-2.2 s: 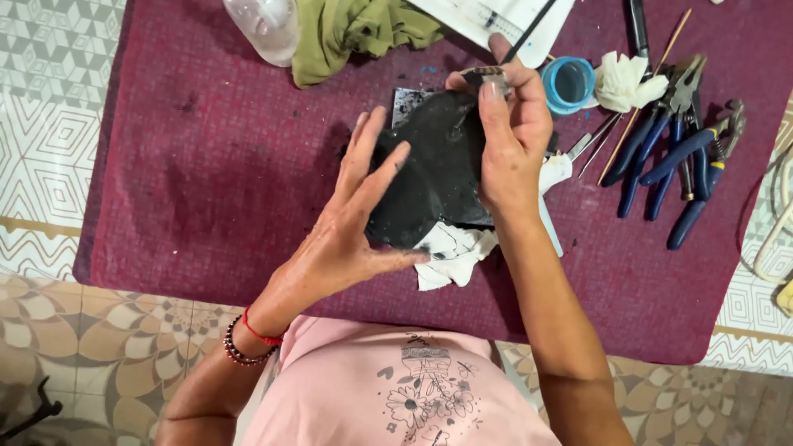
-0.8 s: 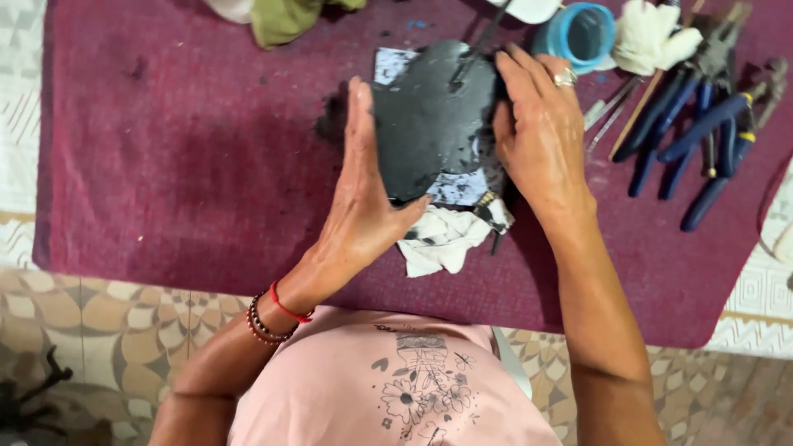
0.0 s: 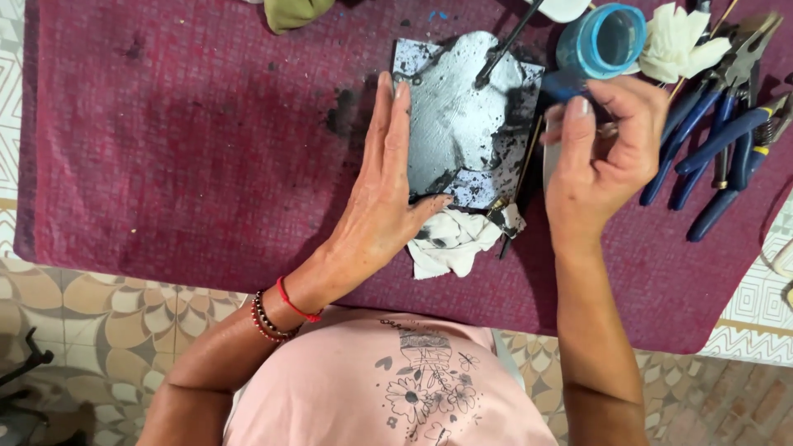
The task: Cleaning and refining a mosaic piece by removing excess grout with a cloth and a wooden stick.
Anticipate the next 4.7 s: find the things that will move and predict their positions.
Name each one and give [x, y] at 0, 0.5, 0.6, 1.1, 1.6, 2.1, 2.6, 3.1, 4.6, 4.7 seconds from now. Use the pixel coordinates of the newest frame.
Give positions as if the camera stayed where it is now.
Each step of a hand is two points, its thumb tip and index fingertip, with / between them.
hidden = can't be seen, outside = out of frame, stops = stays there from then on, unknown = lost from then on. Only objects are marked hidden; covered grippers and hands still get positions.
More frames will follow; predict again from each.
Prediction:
black grouted mosaic piece with rod: [456, 111] [449, 108] [449, 107] [447, 107] [450, 106] [447, 105] [453, 103] [446, 105] [440, 106] [440, 108]
blue and white scraper card: [567, 89] [486, 147] [487, 146] [480, 153] [475, 158] [473, 152] [446, 173] [484, 149] [443, 162] [447, 150]
left hand: [448, 195]/[400, 89] [418, 188]/[412, 161] [421, 189]/[413, 161] [416, 188]/[409, 162] [420, 187]/[409, 160] [415, 184]/[405, 160] [417, 186]/[408, 159] [412, 184]/[403, 159] [406, 208]/[373, 109] [389, 206]/[366, 111]
right hand: [588, 95]/[585, 93] [489, 142]/[513, 124] [489, 143]/[515, 126] [479, 147]/[503, 131] [477, 151]/[497, 140] [475, 145]/[496, 133] [450, 168]/[467, 152] [483, 141]/[510, 128] [440, 158]/[462, 145] [445, 145]/[465, 129]

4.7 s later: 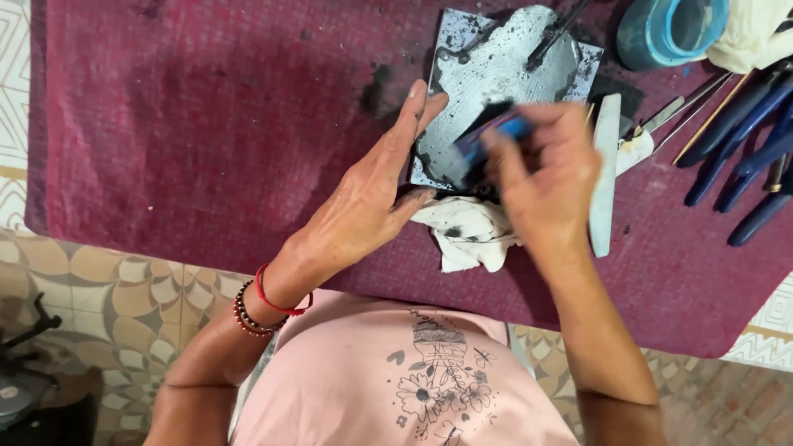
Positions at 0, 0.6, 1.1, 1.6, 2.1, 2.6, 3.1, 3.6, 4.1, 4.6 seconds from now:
black grouted mosaic piece with rod: [496, 89] [486, 76] [495, 65] [474, 106] [504, 74] [505, 71] [502, 66] [503, 71] [500, 72] [503, 58]
blue and white scraper card: [492, 136] [474, 114] [454, 121] [528, 36] [463, 97] [458, 79] [456, 73] [443, 65] [438, 92] [434, 66]
left hand: [424, 193]/[416, 88] [425, 190]/[397, 83] [425, 185]/[399, 77] [441, 190]/[467, 170] [486, 229]/[496, 162] [477, 238]/[493, 162] [487, 233]/[486, 169] [485, 237]/[477, 185] [489, 234]/[480, 178] [488, 236]/[489, 171]
right hand: [490, 131]/[517, 113] [470, 107]/[503, 89] [450, 117]/[479, 97] [532, 21]/[579, 4] [485, 117]/[480, 126] [467, 109]/[464, 109] [461, 100]/[459, 107] [434, 98]/[435, 99] [445, 120]/[439, 119] [444, 87]/[438, 91]

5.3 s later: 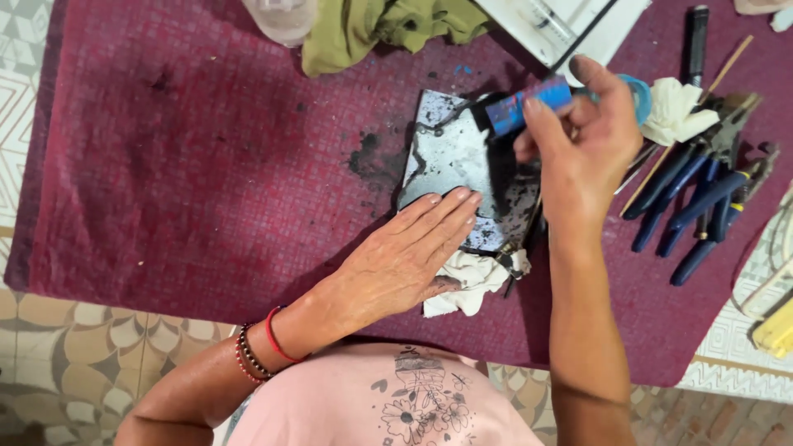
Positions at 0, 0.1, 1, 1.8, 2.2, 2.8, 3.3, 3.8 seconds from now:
black grouted mosaic piece with rod: [461, 164] [461, 163] [458, 161] [453, 167] [449, 179] [458, 178] [452, 182] [485, 158]
blue and white scraper card: [528, 105] [531, 93] [510, 90] [500, 124] [462, 121] [441, 109] [498, 135] [540, 162]
left hand: [459, 285]/[475, 215] [460, 284]/[476, 216] [461, 285]/[474, 218] [463, 284]/[474, 217] [462, 272]/[488, 240] [455, 269]/[485, 238] [466, 292]/[482, 242] [466, 224]/[473, 211]
right hand: [531, 99]/[574, 67] [536, 86]/[570, 76] [514, 83]/[542, 70] [500, 118]/[532, 108] [466, 113]/[489, 96] [433, 109]/[450, 79] [494, 130]/[507, 86] [540, 157]/[551, 132]

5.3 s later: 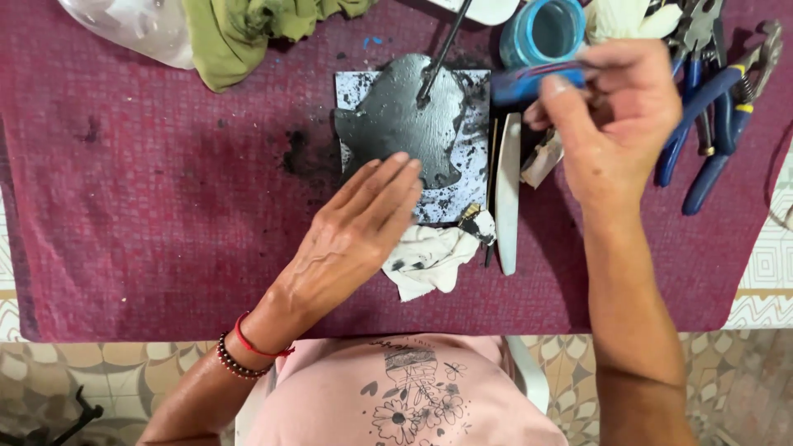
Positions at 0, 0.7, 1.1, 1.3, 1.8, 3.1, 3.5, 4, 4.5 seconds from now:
blue and white scraper card: [537, 83] [454, 159] [459, 138] [456, 141] [453, 144] [452, 97] [446, 96] [455, 87] [474, 30]
right hand: [550, 73]/[583, 62] [451, 180]/[448, 180] [446, 162]/[449, 161] [448, 166]/[446, 165] [445, 166]/[444, 168] [440, 126]/[444, 126] [441, 123]/[436, 124] [447, 104]/[464, 126] [504, 9]/[490, 14]

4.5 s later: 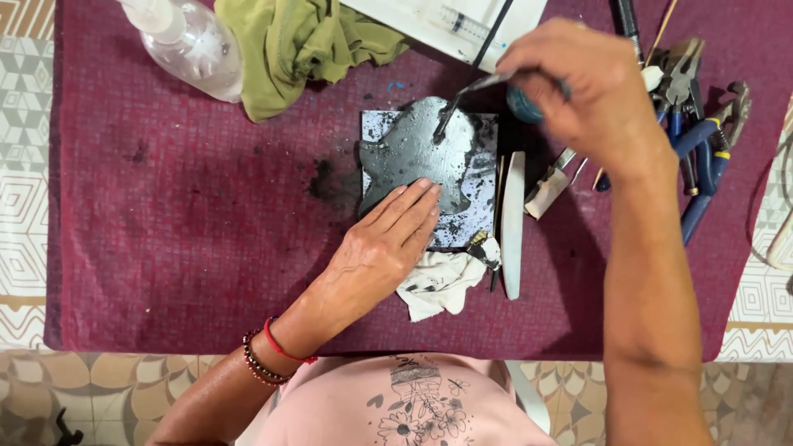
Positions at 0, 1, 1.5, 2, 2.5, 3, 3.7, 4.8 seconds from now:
blue and white scraper card: [488, 82] [449, 65] [449, 71] [457, 60] [450, 68] [448, 59] [446, 71] [467, 167]
right hand: [514, 66]/[503, 70] [464, 43]/[463, 33] [465, 50]/[465, 43] [472, 40]/[472, 35] [462, 47]/[466, 42] [463, 37]/[458, 22] [454, 51]/[450, 45] [488, 179]/[482, 193]

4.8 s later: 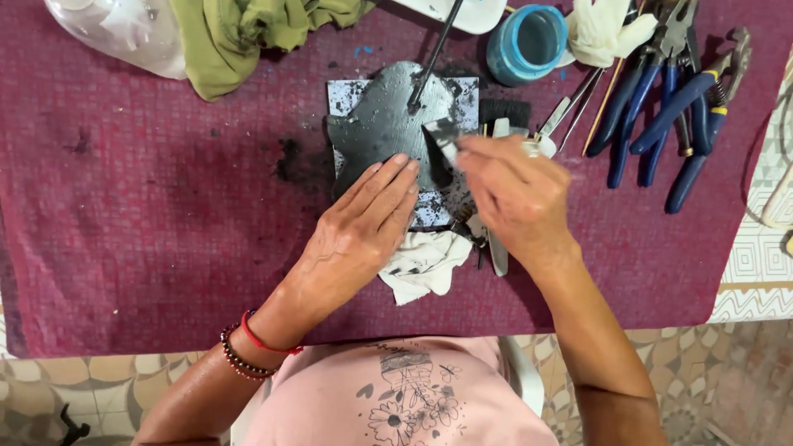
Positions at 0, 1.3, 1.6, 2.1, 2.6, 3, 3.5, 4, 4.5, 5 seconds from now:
black grouted mosaic piece with rod: [388, 130] [396, 133] [396, 133] [396, 133] [396, 133] [396, 133] [396, 133] [396, 133] [413, 174] [405, 161]
blue and white scraper card: [446, 140] [531, 178] [532, 180] [519, 184] [515, 184] [504, 187] [499, 174] [508, 167] [530, 177] [530, 177]
stained white cloth: [424, 264] [424, 264] [424, 264] [424, 264] [424, 264] [424, 264] [424, 264] [424, 264] [388, 258] [489, 238]
left hand: [409, 207]/[417, 188] [441, 286]/[455, 231] [448, 268]/[453, 175] [432, 276]/[456, 196] [407, 271]/[431, 199] [388, 292]/[401, 220] [358, 283]/[340, 241] [350, 301]/[367, 227] [454, 84]/[423, 73] [449, 41]/[427, 55]
right hand: [469, 152]/[464, 167] [535, 183]/[552, 187] [535, 183]/[552, 188] [521, 188]/[538, 193] [516, 188]/[530, 190] [507, 192]/[520, 195] [524, 194]/[506, 187] [536, 185]/[532, 171] [385, 301]/[387, 271] [507, 256]/[499, 234]

